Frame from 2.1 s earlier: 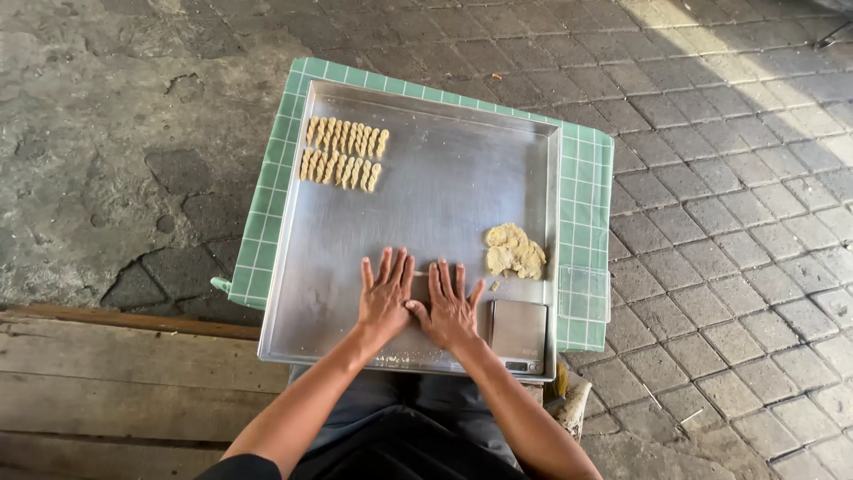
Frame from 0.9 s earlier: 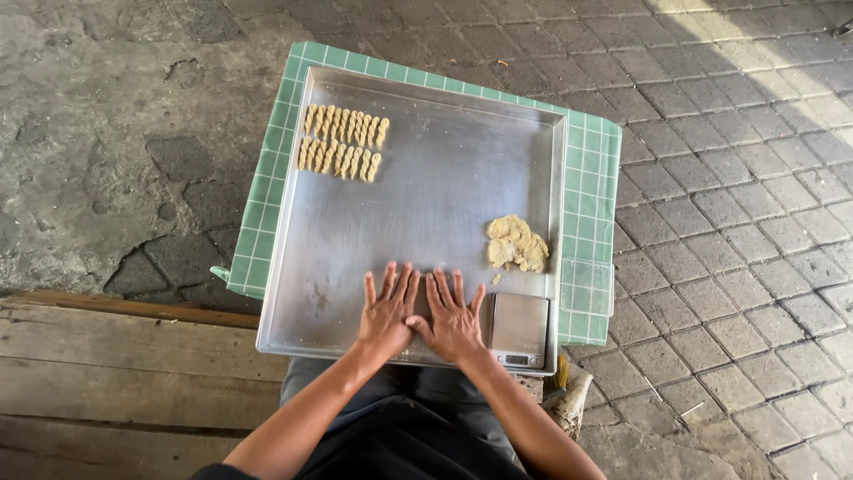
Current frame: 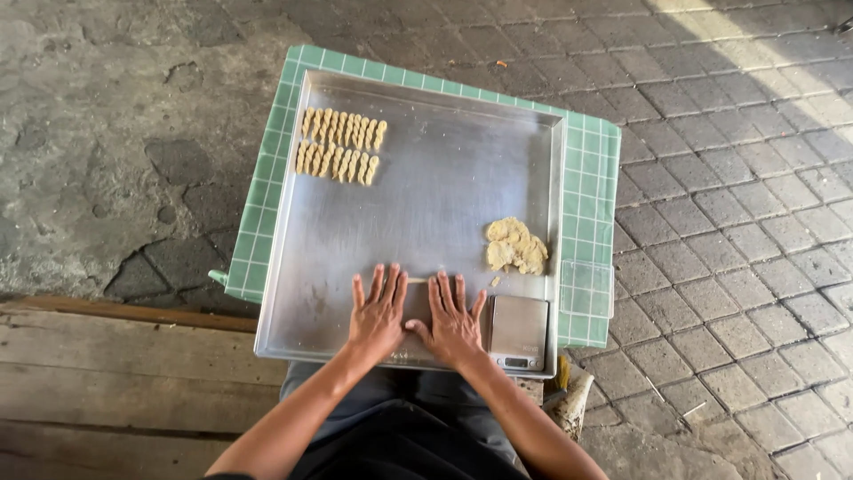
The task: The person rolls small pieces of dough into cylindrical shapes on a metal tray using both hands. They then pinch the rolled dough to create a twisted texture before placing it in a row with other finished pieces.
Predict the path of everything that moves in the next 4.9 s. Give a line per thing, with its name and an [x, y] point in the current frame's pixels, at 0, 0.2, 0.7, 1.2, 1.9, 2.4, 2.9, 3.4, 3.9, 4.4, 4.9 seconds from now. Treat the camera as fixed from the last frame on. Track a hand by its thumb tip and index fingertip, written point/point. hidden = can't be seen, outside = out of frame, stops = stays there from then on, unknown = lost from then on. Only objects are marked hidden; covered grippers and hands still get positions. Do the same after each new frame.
thin rolled dough strand: [417, 280] [418, 275] [415, 272] [416, 258] [423, 277] [419, 273] [415, 270] [412, 272] [413, 269] [404, 274] [402, 274]
left hand: [398, 324]/[404, 275] [405, 314]/[405, 258] [408, 309]/[396, 255] [403, 308]/[409, 260] [405, 311]/[410, 274] [417, 298]/[417, 260] [407, 313]/[404, 267] [408, 317]/[398, 270] [412, 313]/[397, 264] [412, 319]/[392, 277] [390, 313]/[397, 270]
right hand: [407, 323]/[432, 281] [407, 312]/[432, 272] [406, 307]/[432, 267] [402, 308]/[425, 267] [413, 325]/[440, 285] [397, 306]/[420, 261] [402, 313]/[424, 272] [403, 319]/[427, 274] [404, 312]/[429, 270] [393, 321]/[417, 274] [387, 313]/[407, 272]

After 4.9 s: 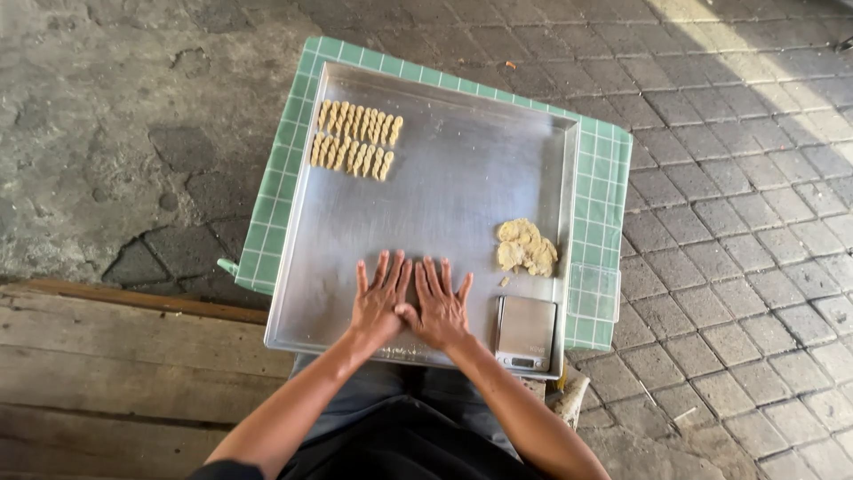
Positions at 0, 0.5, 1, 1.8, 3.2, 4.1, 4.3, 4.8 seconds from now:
thin rolled dough strand: [413, 269] [411, 268] [409, 268] [432, 277] hidden hidden [445, 271] [442, 270]
left hand: [400, 307]/[407, 265] [400, 301]/[407, 253] [404, 310]/[399, 263] [415, 288]/[425, 280] [438, 308]/[447, 276] [438, 298]/[440, 254] [443, 310]/[435, 268] [427, 304]/[433, 268]
right hand: [397, 307]/[418, 267] [400, 301]/[422, 261] [400, 314]/[421, 269] [459, 297]/[441, 287] [461, 298]/[456, 266] [455, 286]/[455, 256] [444, 299]/[455, 271] [431, 304]/[444, 273]

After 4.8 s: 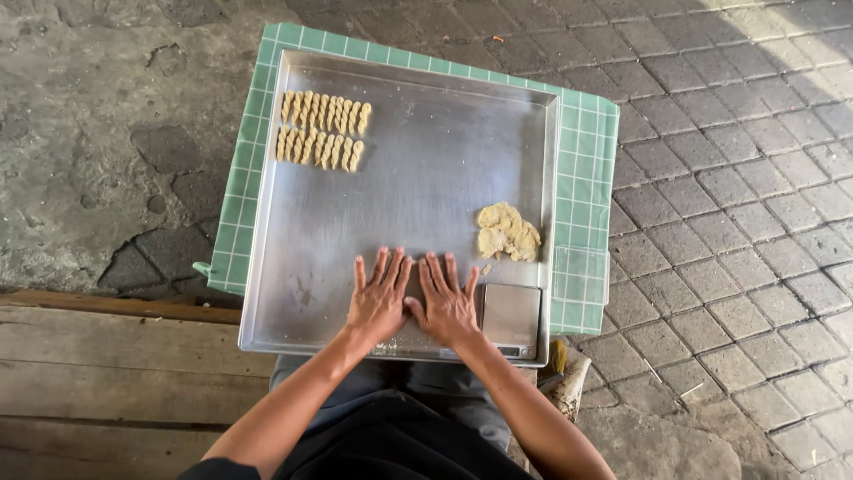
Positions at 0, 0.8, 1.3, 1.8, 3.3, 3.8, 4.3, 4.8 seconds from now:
thin rolled dough strand: [419, 262] [415, 262] [412, 261] [410, 261] hidden [413, 259] [409, 263] [402, 266]
left hand: [404, 298]/[410, 259] [402, 306]/[402, 259] [402, 303]/[409, 262] [399, 301]/[403, 255] [404, 301]/[410, 262] [407, 293]/[405, 249] [393, 302]/[395, 257] [406, 312]/[386, 269]

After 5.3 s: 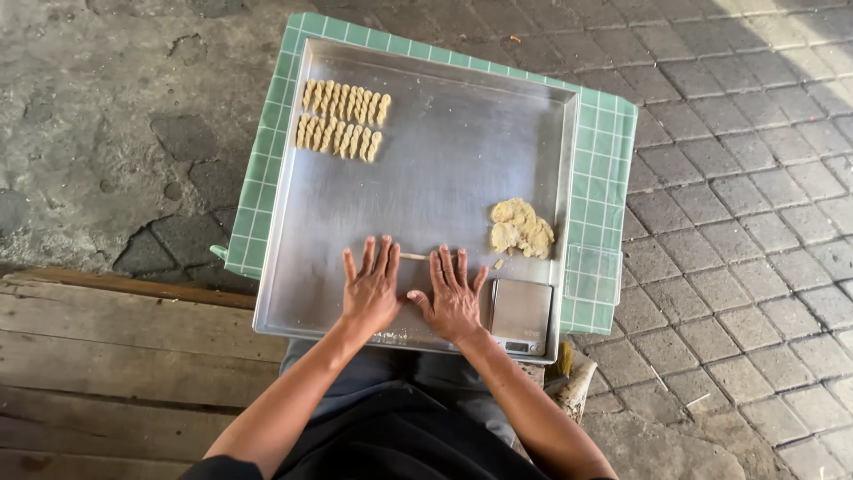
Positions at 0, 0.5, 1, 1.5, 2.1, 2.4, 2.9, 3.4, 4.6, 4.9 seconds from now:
left hand: [401, 296]/[395, 248] [421, 308]/[406, 263] [414, 293]/[417, 256] [419, 293]/[415, 242] [416, 304]/[399, 256] [414, 303]/[393, 256] [412, 300]/[389, 252] [416, 290]/[391, 249] [418, 299]/[422, 249] [421, 294]/[420, 250]
right hand: [410, 294]/[434, 254] [409, 296]/[432, 256] [410, 295]/[433, 256] [410, 295]/[433, 255] [410, 295]/[433, 255] [409, 297]/[431, 256] [408, 294]/[432, 254] [433, 274]/[441, 252] [413, 296]/[436, 255] [417, 294]/[439, 255]

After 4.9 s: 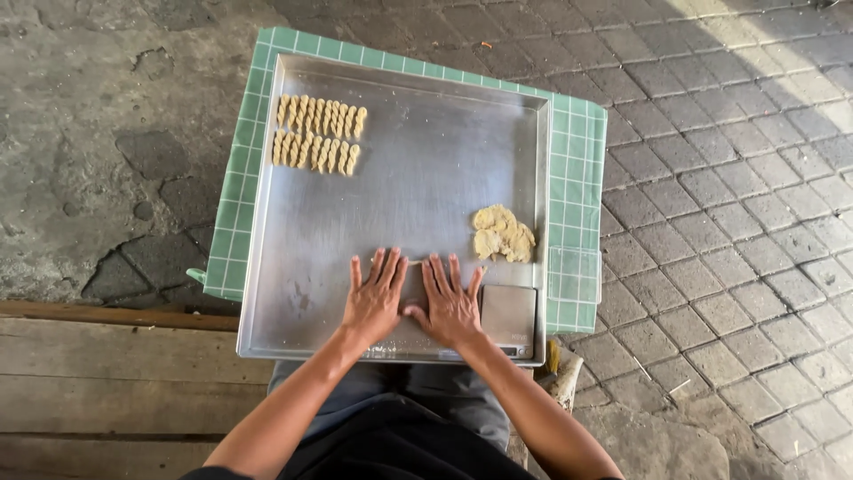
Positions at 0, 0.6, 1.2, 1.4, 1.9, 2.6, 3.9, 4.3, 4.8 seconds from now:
thin rolled dough strand: [414, 263] [415, 262] [409, 258] [408, 257] [407, 253] [405, 256] [404, 252] [396, 254] [394, 254]
left hand: [408, 305]/[406, 260] [409, 294]/[410, 254] [402, 305]/[405, 261] [400, 293]/[405, 243] [401, 301]/[397, 249] [404, 304]/[399, 262] [397, 295]/[389, 240] [399, 286]/[375, 242] [367, 250]/[363, 248]
right hand: [405, 305]/[424, 265] [405, 294]/[427, 255] [391, 307]/[414, 261] [395, 290]/[416, 247] [394, 299]/[418, 253] [394, 311]/[418, 263] [396, 293]/[418, 250] [395, 302]/[417, 259] [396, 299]/[418, 258]

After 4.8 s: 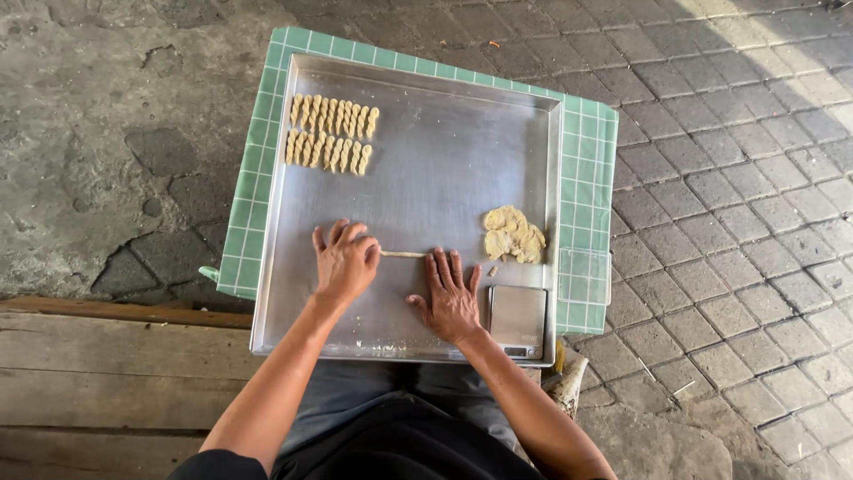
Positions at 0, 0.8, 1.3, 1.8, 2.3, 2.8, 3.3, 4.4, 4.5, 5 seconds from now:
thin rolled dough strand: [404, 253] [414, 256] [422, 258] [422, 258] [425, 259] [424, 257] [422, 252] [421, 257] [419, 262] [416, 263]
small dough scrap: hidden hidden hidden [387, 286] [531, 235] hidden hidden hidden hidden hidden
left hand: [377, 249]/[373, 247] [370, 256]/[372, 246] [378, 261]/[377, 258] [385, 286]/[389, 283] [388, 263]/[402, 255] [417, 291]/[421, 258] [412, 289]/[412, 250] [411, 300]/[414, 258] [412, 306]/[413, 261] [428, 306]/[410, 255]
right hand: [406, 299]/[428, 258] [406, 297]/[426, 258] [406, 265]/[399, 260] [389, 292]/[387, 290] [531, 231]/[526, 229] [410, 295]/[433, 256] [410, 292]/[433, 252] [406, 303]/[426, 262] [407, 309]/[427, 265] [408, 264]/[428, 224]

